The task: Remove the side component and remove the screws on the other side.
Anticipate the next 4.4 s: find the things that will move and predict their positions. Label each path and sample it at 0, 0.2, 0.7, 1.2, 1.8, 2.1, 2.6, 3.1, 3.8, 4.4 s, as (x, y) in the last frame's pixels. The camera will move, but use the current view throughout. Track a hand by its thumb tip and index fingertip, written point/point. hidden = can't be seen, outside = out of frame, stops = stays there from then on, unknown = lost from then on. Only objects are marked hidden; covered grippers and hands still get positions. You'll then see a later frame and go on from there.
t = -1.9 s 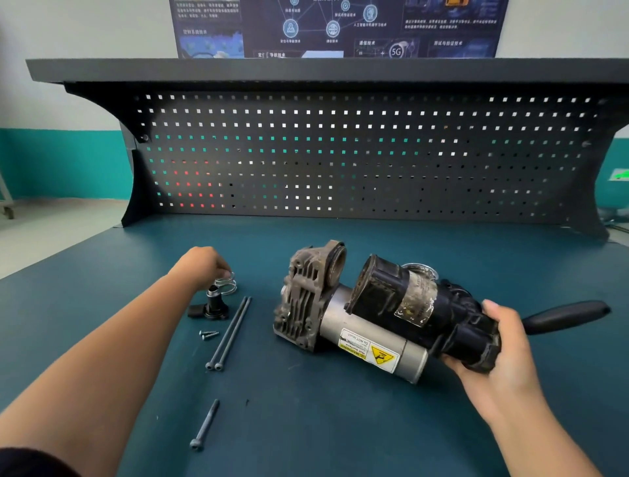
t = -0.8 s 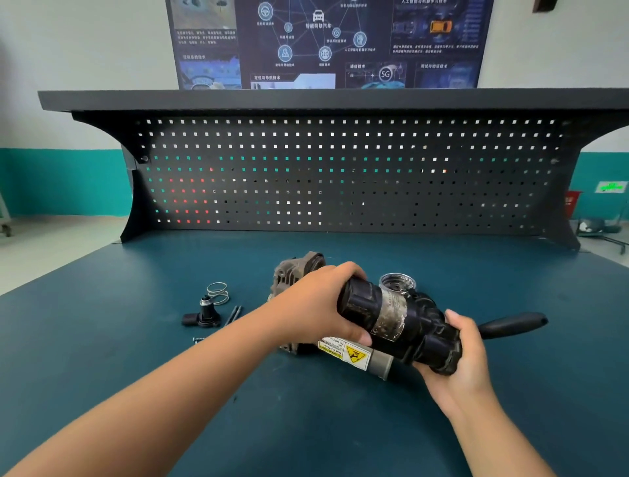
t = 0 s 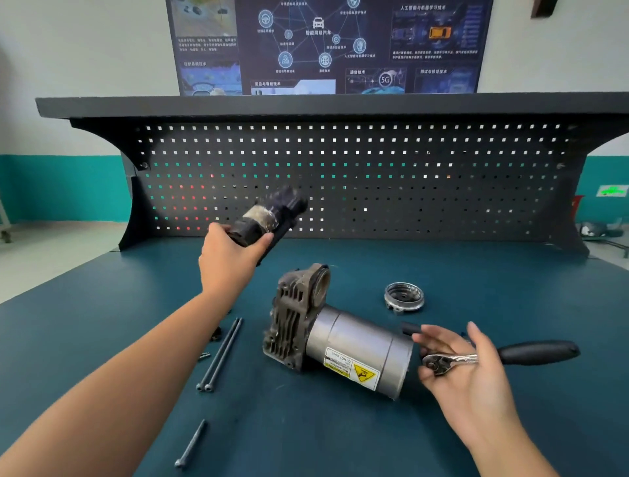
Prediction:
black cylindrical dryer housing: (265, 219) (272, 252) (274, 268) (269, 280) stops
compressor body with silver motor: (332, 334) (332, 334) (332, 334) (332, 334) (335, 336) (338, 334) (341, 330) (342, 328) (343, 336) (345, 336)
ratchet wrench with black handle: (496, 356) (496, 357) (494, 357) (472, 358) (444, 344) (451, 343) (445, 338) (465, 317) (450, 320) (441, 341)
medium-length steel bolt: (191, 444) (191, 444) (191, 444) (191, 444) (191, 420) (171, 386) (175, 381) (179, 375) stops
left hand: (270, 234)/(234, 236) (279, 260)/(245, 262) (265, 279)/(248, 277) (235, 300)/(218, 312) (185, 414)/(176, 422) (158, 383)/(152, 388) (238, 339)/(220, 316) (303, 316)/(292, 280) (304, 314)/(295, 281) (308, 305)/(300, 283)
right hand: (460, 319)/(419, 329) (457, 323)/(420, 334) (448, 329)/(419, 333) (399, 343)/(407, 324) (384, 364)/(398, 308) (393, 354)/(400, 309) (400, 338)/(407, 307) (404, 330)/(408, 295) (400, 362)/(406, 297) (404, 322)/(394, 308)

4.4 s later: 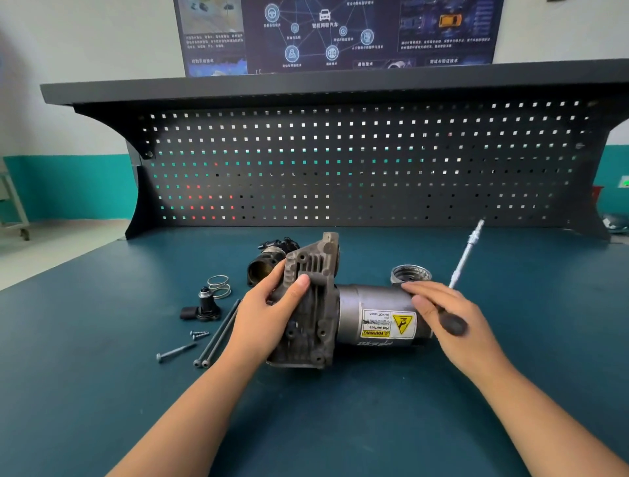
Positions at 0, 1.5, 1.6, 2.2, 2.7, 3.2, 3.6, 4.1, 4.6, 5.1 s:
compressor body with silver motor: (346, 312) (344, 314) (342, 315) (343, 318) (372, 342) (397, 352) (366, 330) (348, 323) (324, 295) (332, 284)
ratchet wrench with black handle: (448, 317) (424, 310) (418, 311) (423, 349) (465, 375) (487, 342) (455, 303) (427, 291) (460, 265) (477, 267)
left hand: (306, 278)/(299, 257) (321, 355)/(320, 273) (321, 353)/(321, 273) (325, 363)/(321, 275) (357, 392)/(346, 295) (391, 404)/(345, 290) (256, 346)/(275, 309) (325, 386)/(324, 304) (332, 358)/(308, 289) (354, 332)/(316, 282)
right hand: (409, 297)/(398, 283) (391, 326)/(384, 288) (388, 323)/(386, 294) (387, 360)/(387, 289) (424, 398)/(415, 312) (466, 398)/(440, 317) (430, 329)/(417, 280) (410, 312)/(407, 271) (425, 252)/(415, 267) (452, 238)/(439, 270)

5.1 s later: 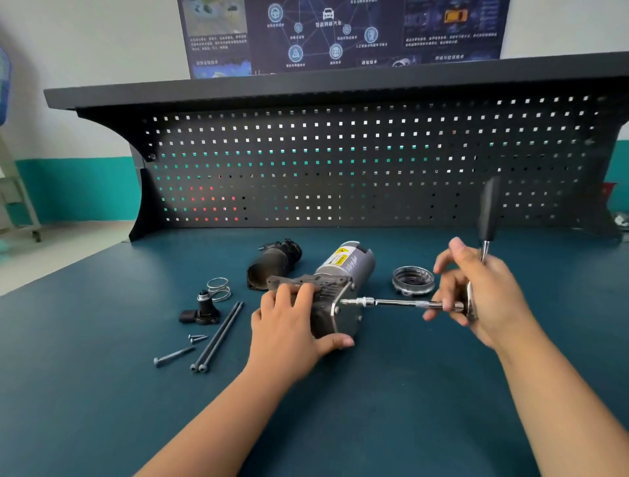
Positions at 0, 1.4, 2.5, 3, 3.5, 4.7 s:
compressor body with silver motor: (329, 288) (338, 306) stops
ratchet wrench with black handle: (479, 270) (498, 310) (496, 321) (501, 319) (503, 316) (472, 358)
left hand: (353, 337)/(315, 285) (341, 327)/(323, 289) (340, 327)/(323, 288) (339, 326)/(322, 286) (406, 322)/(427, 336) (394, 306)/(398, 342)
right hand: (452, 241)/(439, 274) (475, 283)/(466, 322) (475, 297)/(466, 331) (478, 292)/(465, 326) (505, 294)/(479, 297) (480, 302)/(470, 321)

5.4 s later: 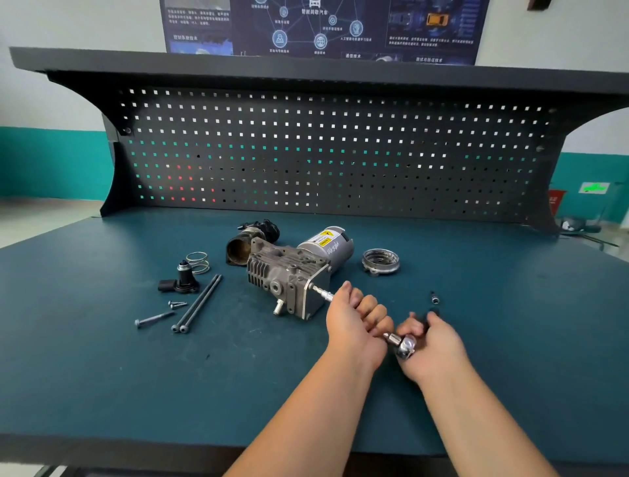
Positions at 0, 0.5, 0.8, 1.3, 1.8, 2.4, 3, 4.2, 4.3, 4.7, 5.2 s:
ratchet wrench with black handle: (413, 337) (396, 317) (402, 321) (380, 323) (316, 378) (324, 360) (335, 338) (362, 327) (346, 329) (358, 328) (352, 327)
left hand: (354, 284)/(353, 308) (325, 278)/(333, 307) (320, 275)/(330, 305) (307, 284)/(315, 301) (292, 276)/(316, 292) (298, 274)/(311, 294) (308, 277)/(312, 295) (307, 279)/(302, 299) (310, 282)/(304, 302) (303, 278)/(299, 299) (305, 280)/(297, 304)
right hand: (432, 304)/(419, 311) (397, 305)/(373, 307) (355, 332)/(366, 336) (339, 324)/(343, 354) (329, 352)/(328, 323) (321, 349)/(333, 347) (315, 349)/(324, 348) (320, 337)/(326, 363) (313, 348)/(320, 354) (320, 333)/(325, 352) (317, 336)/(318, 351)

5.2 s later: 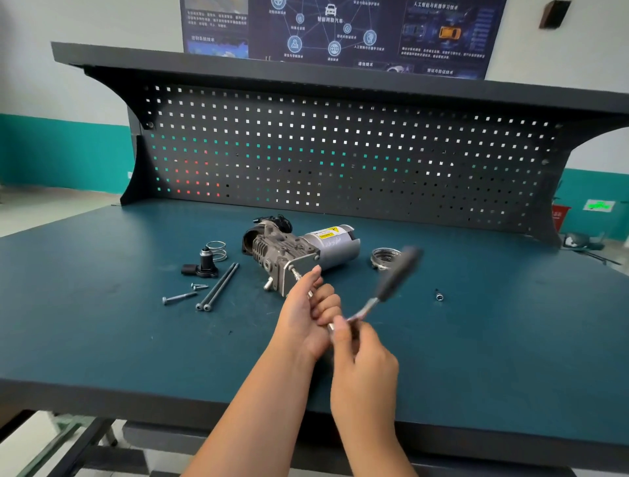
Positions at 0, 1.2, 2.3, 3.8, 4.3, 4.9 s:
ratchet wrench with black handle: (365, 311) (372, 313) (427, 308) (454, 304) (473, 288) (483, 288)
left hand: (322, 267)/(315, 288) (312, 270)/(308, 285) (315, 293)/(300, 252) (349, 310)/(350, 262) (357, 306)/(353, 272) (429, 288)/(418, 289)
right hand: (334, 315)/(334, 331) (346, 314)/(347, 324) (414, 302)/(414, 305) (443, 298)/(444, 297) (460, 293)/(446, 281) (463, 299)/(444, 272)

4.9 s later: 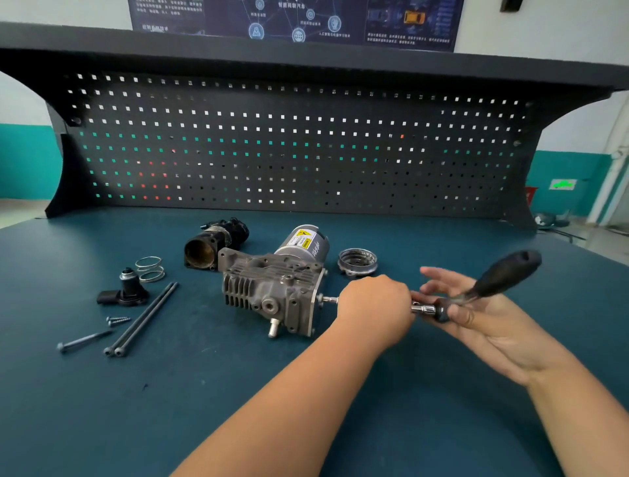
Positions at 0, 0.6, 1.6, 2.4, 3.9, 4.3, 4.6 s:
ratchet wrench with black handle: (464, 297) (458, 298) (456, 292) (462, 296) (454, 338) (454, 305) (434, 298)
left hand: (402, 298)/(390, 300) (391, 296)/(383, 301) (391, 300)/(382, 306) (389, 302)/(384, 305) (399, 310)/(389, 311) (390, 303)/(382, 308) (379, 309)/(382, 313)
right hand: (441, 314)/(417, 282) (441, 317)/(438, 307) (442, 306)/(427, 304) (442, 315)/(431, 314) (411, 346)/(414, 349) (424, 313)/(414, 289) (426, 283)/(416, 292)

